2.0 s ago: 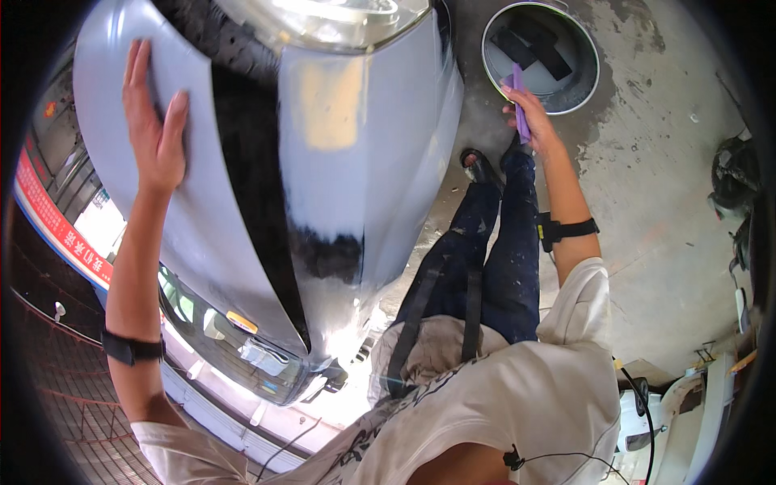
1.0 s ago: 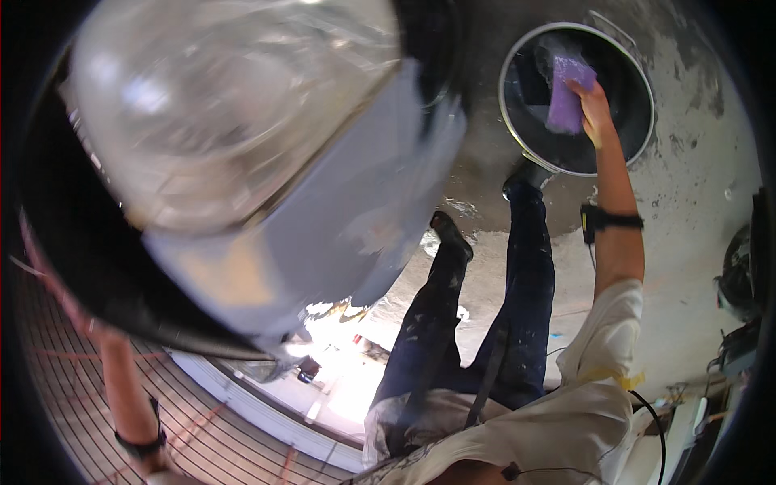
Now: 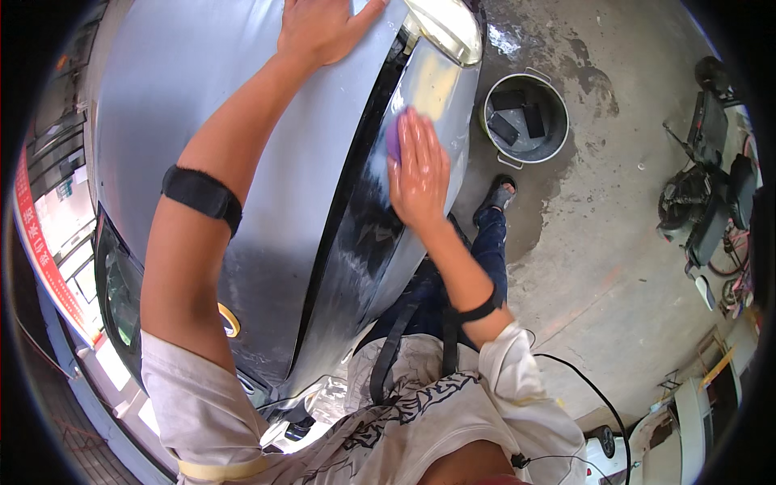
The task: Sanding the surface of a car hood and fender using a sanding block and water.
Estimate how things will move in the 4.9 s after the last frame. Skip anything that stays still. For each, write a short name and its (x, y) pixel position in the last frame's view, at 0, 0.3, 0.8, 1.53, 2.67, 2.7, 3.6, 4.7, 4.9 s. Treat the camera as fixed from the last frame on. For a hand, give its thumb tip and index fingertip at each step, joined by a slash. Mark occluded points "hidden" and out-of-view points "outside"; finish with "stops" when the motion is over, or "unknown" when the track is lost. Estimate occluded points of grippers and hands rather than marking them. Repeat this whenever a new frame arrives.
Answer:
purple sanding block: (398, 139) (393, 125) (404, 102) (416, 100) (444, 86) (436, 104) (422, 124) (428, 93) (416, 114)
right hand: (393, 154)/(404, 111) (388, 138)/(406, 98) (396, 117)/(418, 78) (405, 117)/(429, 80) (421, 110)/(451, 83) (414, 124)/(443, 95) (407, 140)/(434, 104) (405, 113)/(439, 79) (403, 119)/(440, 89)

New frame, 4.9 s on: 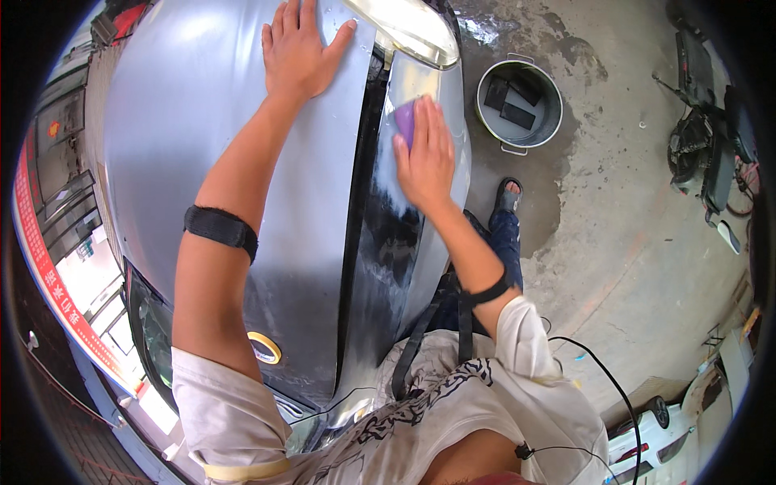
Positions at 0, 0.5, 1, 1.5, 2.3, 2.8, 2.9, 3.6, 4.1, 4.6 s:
purple sanding block: (409, 124) (424, 102) (498, 133) (509, 114) (521, 95) (408, 102) (410, 99) (411, 99) (441, 110) (431, 102)
right hand: (398, 131)/(425, 95) (418, 111)/(436, 82) (507, 115)/(490, 107) (507, 117)/(507, 107) (510, 99)/(513, 86) (420, 120)/(405, 77) (422, 119)/(409, 76) (420, 114)/(407, 75) (446, 126)/(437, 85) (438, 116)/(422, 78)

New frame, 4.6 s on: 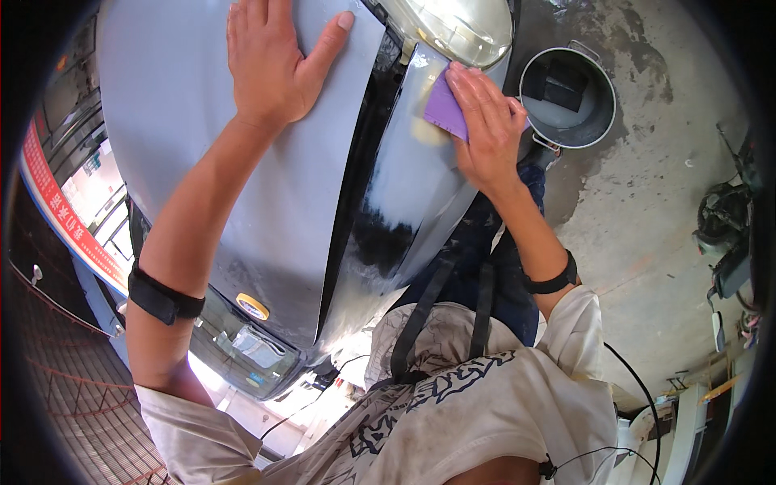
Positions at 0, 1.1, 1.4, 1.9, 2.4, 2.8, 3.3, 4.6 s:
purple sanding block: (451, 107) (457, 112) (447, 107) (422, 92) (540, 114) (541, 91) (556, 102) (443, 115)
left hand: (336, 22)/outside (337, 21)/outside (330, 17)/outside (337, 16)/outside (314, 23)/outside (270, 38)/outside (295, 26)/outside (340, 13)/outside
right hand: (457, 122)/(446, 76) (459, 128)/(461, 82) (441, 125)/(442, 77) (417, 121)/(413, 66) (541, 122)/(545, 106) (538, 89)/(536, 85) (550, 91)/(543, 83) (435, 129)/(464, 86)

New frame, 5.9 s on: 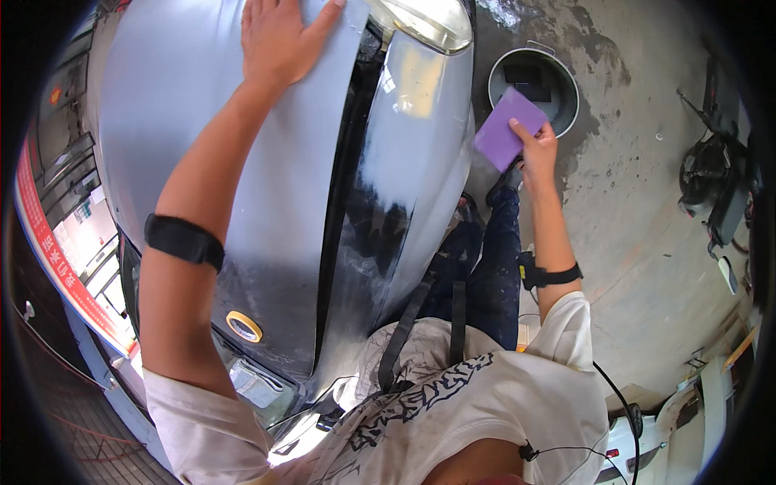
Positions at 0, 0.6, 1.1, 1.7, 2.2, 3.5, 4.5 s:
purple sanding block: (508, 129) (510, 121) (520, 110) (418, 90) (414, 110) (380, 140) (390, 154)
left hand: (332, 6)/outside (289, 21)/outside (213, 62)/(203, 24) (328, 13)/outside (332, 8)/outside stops
right hand: (513, 120)/(518, 113) (514, 115)/(517, 108) (518, 102)/(518, 98) (421, 121)/(428, 82) (415, 124)/(427, 78) (378, 153)/(389, 103) (385, 161)/(407, 117)

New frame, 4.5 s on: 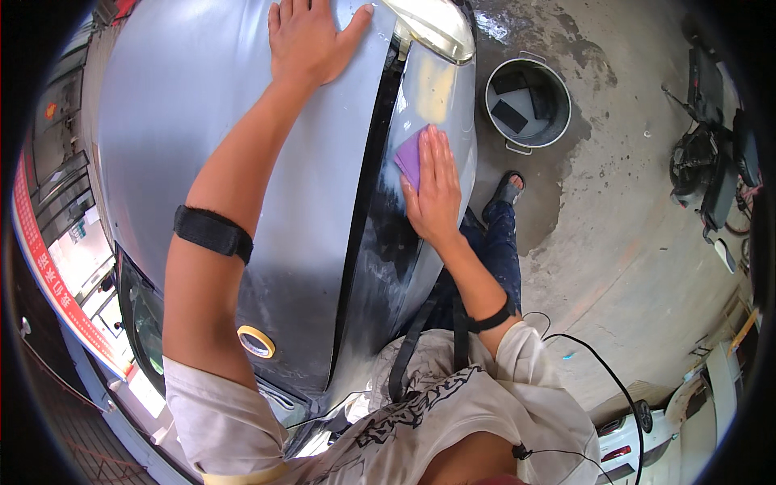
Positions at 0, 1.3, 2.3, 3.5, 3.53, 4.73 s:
purple sanding block: (412, 158) (434, 119) (445, 94) (511, 114) (518, 115) (444, 113)
left hand: (363, 11)/outside (362, 9)/outside (365, 8)/outside (310, 19)/outside (312, 19)/outside (361, 11)/outside
right hand: (406, 165)/(430, 121) (429, 128)/(452, 92) (433, 116)/(456, 82) (512, 109)/(513, 109) (513, 110)/(513, 112) (433, 131)/(457, 96)

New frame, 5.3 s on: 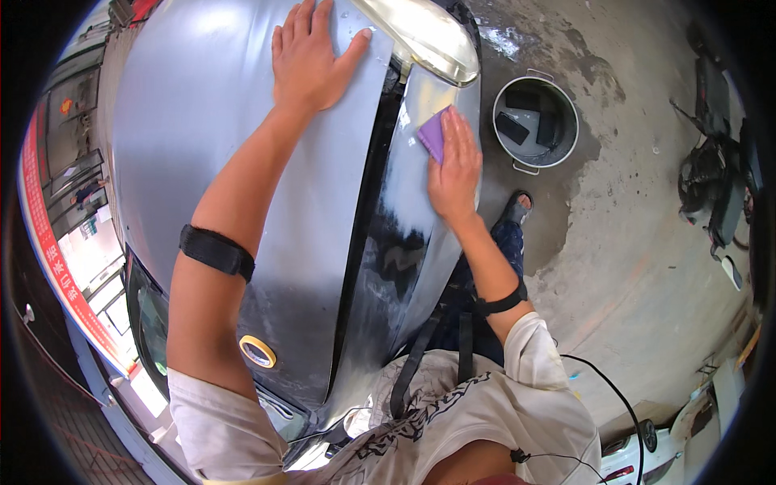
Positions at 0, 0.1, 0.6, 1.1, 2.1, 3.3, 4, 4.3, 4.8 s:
purple sanding block: (436, 133) (446, 112) (442, 126) (439, 119) (505, 99) hidden (687, 53) hidden hidden
left hand: (361, 38)/(322, 1) (367, 34)/outside (369, 42)/(322, 7) (386, 33)/outside (386, 34)/outside (276, 258)/(218, 251) (276, 306)/(230, 293) (85, 443)/(93, 434) (270, 337)/(236, 330)
right hand: (434, 155)/(447, 113) (442, 132)/(454, 90) (443, 141)/(448, 103) (428, 136)/(444, 95) (511, 94)/(503, 77) unknown

